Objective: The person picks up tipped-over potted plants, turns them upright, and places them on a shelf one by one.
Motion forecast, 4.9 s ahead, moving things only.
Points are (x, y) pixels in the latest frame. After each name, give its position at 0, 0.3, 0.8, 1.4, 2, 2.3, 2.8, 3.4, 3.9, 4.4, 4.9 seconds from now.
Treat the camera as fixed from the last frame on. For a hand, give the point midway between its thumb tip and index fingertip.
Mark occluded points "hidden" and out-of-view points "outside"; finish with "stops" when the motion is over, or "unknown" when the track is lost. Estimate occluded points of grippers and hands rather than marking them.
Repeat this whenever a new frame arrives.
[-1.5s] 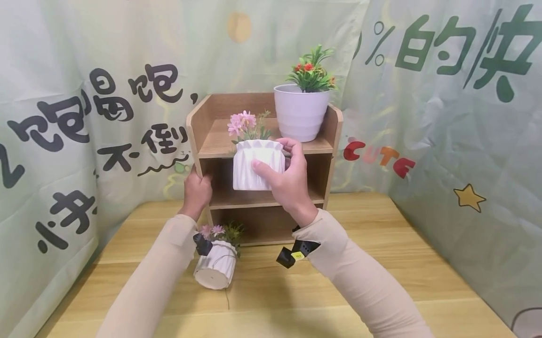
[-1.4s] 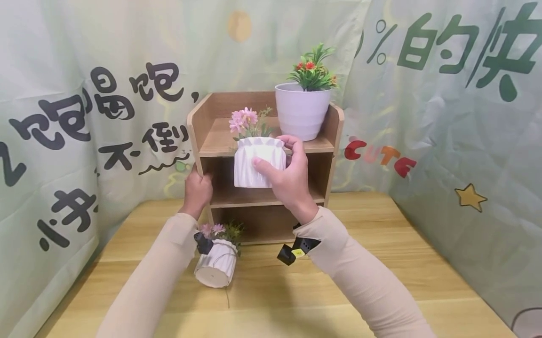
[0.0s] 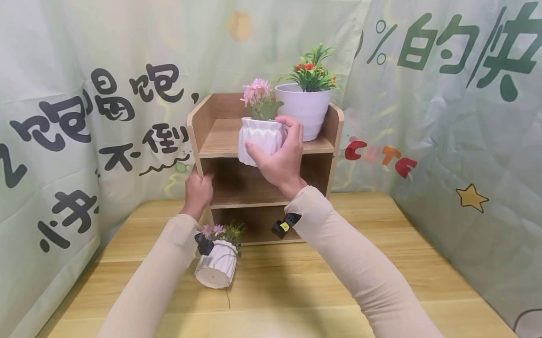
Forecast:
small white ribbed pot with pink flowers: (262, 135) (262, 130) (262, 125) (257, 123) (256, 121) stops
right hand: (267, 131) (267, 126) (262, 125) (255, 124) (251, 125) (246, 126) (242, 129) (249, 126) (274, 125) (328, 138) (339, 154)

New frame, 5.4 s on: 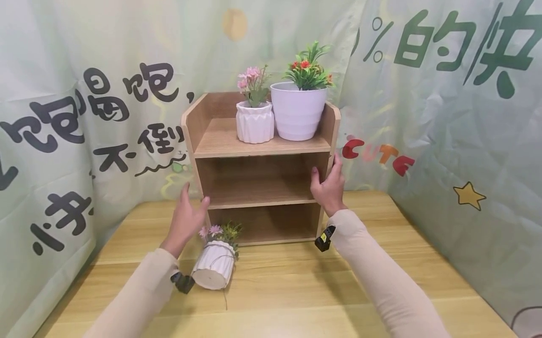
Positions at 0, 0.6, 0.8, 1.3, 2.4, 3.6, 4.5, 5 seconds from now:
white twine-tied pot with pink and yellow flowers: (216, 260) (216, 260) (217, 259) (218, 260) (222, 264) (236, 270) (238, 265) (237, 250)
left hand: (199, 190) (220, 239) (225, 243) (228, 252) (230, 259) (243, 269) (242, 269) (239, 254)

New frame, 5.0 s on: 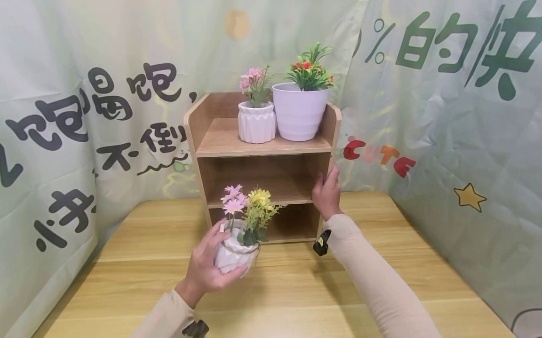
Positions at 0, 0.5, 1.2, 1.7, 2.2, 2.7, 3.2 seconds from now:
white twine-tied pot with pink and yellow flowers: (238, 249) (236, 226) (227, 185) (221, 159) (219, 137) (221, 128) (222, 125)
left hand: (239, 253) (239, 231) (234, 188) (232, 160) (232, 138) (235, 128) (235, 123)

